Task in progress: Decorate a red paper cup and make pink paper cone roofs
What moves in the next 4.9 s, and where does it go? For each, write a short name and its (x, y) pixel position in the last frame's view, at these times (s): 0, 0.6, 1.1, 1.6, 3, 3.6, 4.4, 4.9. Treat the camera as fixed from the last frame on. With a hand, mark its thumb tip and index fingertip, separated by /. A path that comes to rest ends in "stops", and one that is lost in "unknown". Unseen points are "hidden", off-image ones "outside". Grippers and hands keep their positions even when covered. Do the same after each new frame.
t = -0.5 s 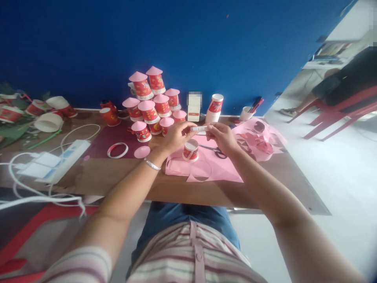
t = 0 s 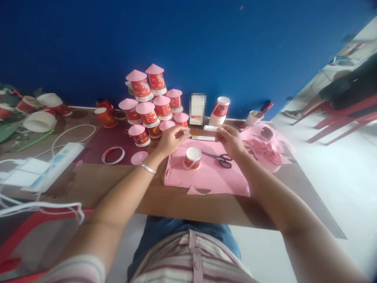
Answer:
white glue pen: (211, 128) (204, 138) (207, 138) (204, 137) (199, 130) (200, 129) (199, 130) (211, 126)
clear glue pen cap: (187, 132) (185, 143) (185, 143) (183, 146) hidden hidden hidden hidden
left hand: (190, 135)/(189, 131) (189, 146)/(190, 141) (189, 146)/(190, 141) (186, 149)/(187, 145) (200, 132)/(195, 130) (200, 131)/(196, 129) (200, 132)/(196, 130) (195, 157)/(196, 129)
right hand: (219, 128)/(217, 130) (205, 136)/(204, 138) (208, 135)/(205, 139) (206, 136)/(206, 137) (208, 126)/(203, 138) (209, 128)/(207, 140) (208, 129)/(207, 139) (217, 120)/(215, 124)

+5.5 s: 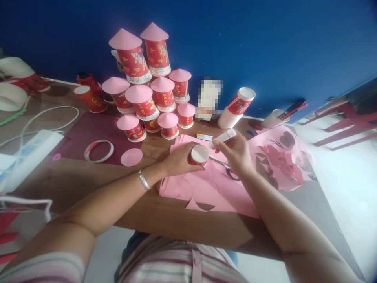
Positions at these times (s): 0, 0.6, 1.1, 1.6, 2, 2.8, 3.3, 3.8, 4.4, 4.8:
white glue pen: (224, 137) (219, 141) (220, 140) (219, 144) (221, 143) (221, 144) (217, 153) (220, 150) stops
left hand: (204, 167)/(202, 152) (205, 167)/(201, 150) (205, 167)/(201, 151) (204, 166)/(199, 149) (204, 165)/(197, 149) (203, 164)/(196, 147) (204, 161)/(196, 145) stops
right hand: (212, 139)/(218, 141) (207, 144)/(213, 146) (208, 143)/(214, 145) (206, 147)/(212, 147) (209, 145)/(215, 147) (208, 146)/(213, 147) (203, 154)/(208, 152) (208, 150)/(211, 149) stops

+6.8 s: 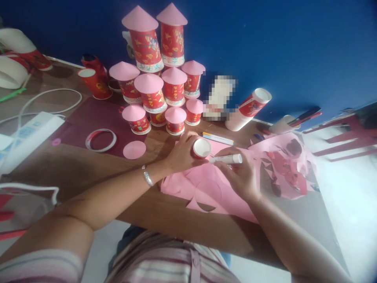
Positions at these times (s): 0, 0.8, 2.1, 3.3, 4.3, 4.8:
white glue pen: (229, 159) (239, 147) (208, 139) (211, 131) (225, 136) (224, 136)
left hand: (207, 161)/(203, 143) (210, 168)/(207, 147) (206, 165)/(209, 156) unknown
right hand: (214, 160)/(218, 158) (230, 147)/(230, 148) (201, 143)/(205, 142) (199, 137)/(204, 136) (211, 139)/(221, 141) (213, 138)/(223, 141)

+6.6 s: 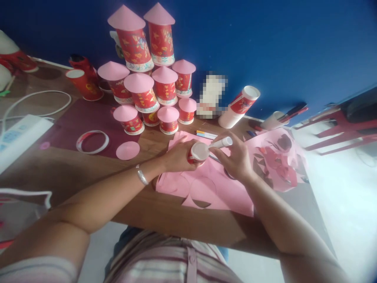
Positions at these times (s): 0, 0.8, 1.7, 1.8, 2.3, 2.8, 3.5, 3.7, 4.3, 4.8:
white glue pen: (221, 144) (226, 141) (224, 141) (218, 145) (213, 141) (210, 140) (210, 138) (210, 137) (226, 127) (220, 128)
right hand: (211, 146)/(216, 146) (212, 144)/(217, 145) (232, 132)/(227, 142) (230, 137)/(223, 144) (227, 142)/(223, 139) (221, 142)/(220, 141) (218, 143)/(219, 137) (219, 139)/(214, 138) (230, 134)/(233, 130) (225, 134)/(226, 132)

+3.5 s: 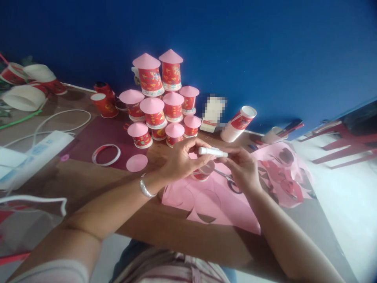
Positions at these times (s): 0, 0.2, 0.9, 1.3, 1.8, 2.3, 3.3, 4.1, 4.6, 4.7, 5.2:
white glue pen: (213, 153) (213, 152) (225, 145) (220, 145) (221, 145) (217, 148) (227, 149) (218, 152) (217, 155) (218, 155) (221, 157)
clear glue pen cap: hidden hidden hidden (190, 165) (198, 142) (203, 144) (216, 147) hidden hidden hidden hidden
left hand: (214, 156)/(209, 151) (213, 157)/(211, 151) (197, 151)/(196, 145) (185, 164)/(190, 166) (202, 144)/(200, 142) (204, 148)/(207, 138) (201, 146)/(201, 140) (199, 152)/(200, 151) (206, 174)/(210, 154) (206, 184)/(213, 155) (188, 171)/(189, 153)
right hand: (221, 157)/(222, 152) (222, 153)/(217, 153) (232, 149)/(234, 145) (227, 148)/(228, 147) (225, 147)/(226, 146) (221, 149)/(220, 147) (229, 151)/(227, 148) (222, 152)/(220, 153) (220, 154)/(219, 155) (220, 155)/(219, 155) (218, 162)/(214, 158)

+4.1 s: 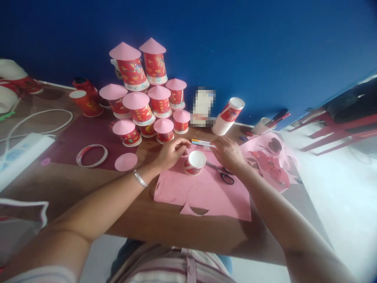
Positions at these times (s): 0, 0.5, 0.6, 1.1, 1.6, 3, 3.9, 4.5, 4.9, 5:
short red paper cup: (195, 163) (196, 162) (196, 162) (186, 164) stops
pink paper cone roof: (126, 162) (126, 162) (126, 162) (126, 162) (128, 162) (145, 168) (170, 163) (200, 153) (193, 156) (193, 156)
left hand: (189, 147)/(190, 146) (196, 168)/(200, 148) (197, 177)/(203, 149) (178, 166)/(179, 149) (124, 168)/(130, 158) (148, 173)/(154, 154) (188, 164)/(173, 158) (197, 147)/(187, 154) (189, 152)/(178, 157) (189, 152)/(178, 156)
right hand: (213, 146)/(211, 147) (211, 148)/(211, 149) (211, 149)/(210, 149) (209, 156)/(205, 152) (208, 156)/(208, 154) (205, 170)/(200, 169) (186, 182)/(187, 168) (212, 155)/(214, 165) (204, 155)/(206, 164) (203, 155)/(206, 164)

